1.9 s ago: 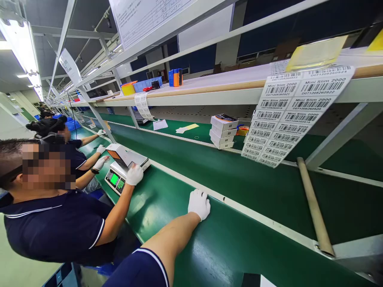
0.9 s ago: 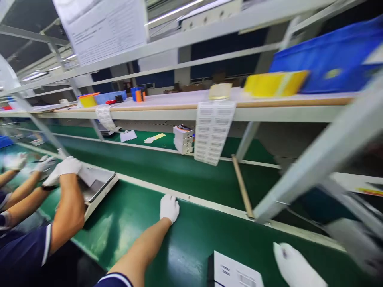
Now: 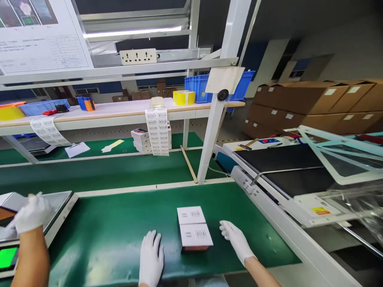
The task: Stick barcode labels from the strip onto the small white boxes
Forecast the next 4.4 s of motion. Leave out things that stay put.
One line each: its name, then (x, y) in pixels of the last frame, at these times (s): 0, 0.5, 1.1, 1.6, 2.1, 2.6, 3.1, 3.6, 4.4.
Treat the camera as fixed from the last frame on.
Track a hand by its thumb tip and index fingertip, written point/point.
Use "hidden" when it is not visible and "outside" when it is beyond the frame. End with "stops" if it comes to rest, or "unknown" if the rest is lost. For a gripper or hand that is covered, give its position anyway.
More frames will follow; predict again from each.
barcode label strip: (158, 132) (156, 124) (153, 122) (153, 121) (153, 124) (159, 115) stops
small white box: (11, 207) (11, 207) (11, 207) (11, 207) (11, 207) (128, 192) (186, 187) (183, 186) (184, 192)
barcode label: hidden hidden hidden hidden (156, 158) (205, 187) (203, 185) (187, 190) (187, 191)
left hand: (161, 244)/(163, 234) (108, 224)/(107, 200) (150, 166)/(148, 161) (155, 173)/(157, 169) (154, 176)/(156, 167) (126, 200)/(124, 193) (182, 205)/(184, 194) stops
right hand: (224, 222)/(220, 225) (158, 151)/(159, 146) (165, 161)/(165, 162) (164, 166)/(160, 163) (164, 173)/(159, 175) (211, 195)/(211, 198) (209, 189)/(209, 194) (192, 193)/(192, 196) (194, 195)/(192, 199)

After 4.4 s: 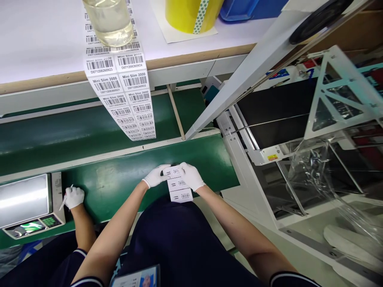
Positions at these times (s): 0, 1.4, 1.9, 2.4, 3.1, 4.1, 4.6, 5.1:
barcode label strip: (122, 89) (122, 89) (122, 89) (122, 89) (130, 131) (139, 123) (120, 83) (120, 83)
small white box: hidden hidden hidden outside outside outside (100, 194) (143, 160)
barcode label: hidden hidden hidden hidden hidden (175, 179) (186, 185) (186, 173)
round black stool: hidden (204, 243) (220, 220) (233, 200) (232, 210) stops
left hand: (169, 177)/(170, 166) (179, 165)/(170, 156) (175, 165)/(168, 159) (134, 138)/(114, 130) (146, 179)/(125, 151) (171, 185)/(165, 165) (104, 203)/(100, 179) (146, 165)/(141, 153)
right hand: (182, 168)/(180, 171) (202, 219)/(205, 212) unknown

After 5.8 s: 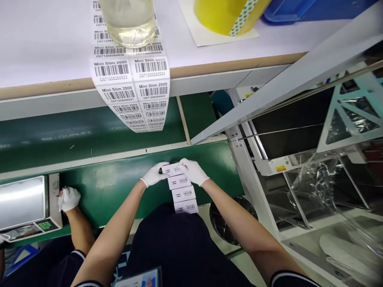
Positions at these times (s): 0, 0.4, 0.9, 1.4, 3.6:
small white box: (186, 207) (186, 207) (186, 207) (186, 207) outside
small white box: (184, 194) (184, 194) (184, 194) (184, 194) outside
small white box: (180, 182) (180, 182) (180, 182) (180, 182) outside
left hand: (168, 176)/(169, 164) (169, 176)/(169, 164) (168, 176)/(169, 164) (169, 171)/(169, 164) outside
right hand: (182, 167)/(181, 169) (182, 166)/(180, 169) (177, 164)/(181, 158) (193, 165)/(193, 166) outside

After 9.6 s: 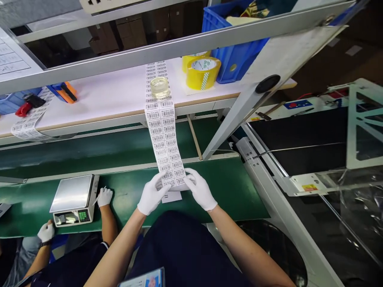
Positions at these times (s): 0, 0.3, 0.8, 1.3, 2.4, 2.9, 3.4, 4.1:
barcode label strip: (164, 140) (164, 137) (166, 132) (169, 114) (169, 114) (169, 114) (166, 115) (159, 141)
small white box: (172, 196) (172, 196) (172, 196) (169, 195) (168, 195) (168, 196) (166, 211) (166, 211)
barcode label: hidden (173, 180) (166, 184) (169, 194) (171, 193) (171, 195) (169, 211) (169, 211)
left hand: (169, 185)/(166, 171) (167, 185)/(167, 176) (165, 187)/(164, 170) (165, 206)/(164, 189) (166, 204)/(165, 191) (163, 206)/(164, 194) (152, 218)/(160, 202) (164, 183)/(164, 171)
right hand: (184, 177)/(182, 169) (178, 184)/(175, 178) (175, 189)/(172, 187) (176, 193)/(177, 195) (178, 192)/(180, 190) (176, 177)/(179, 173) (164, 138)/(167, 130) (175, 183)/(177, 177)

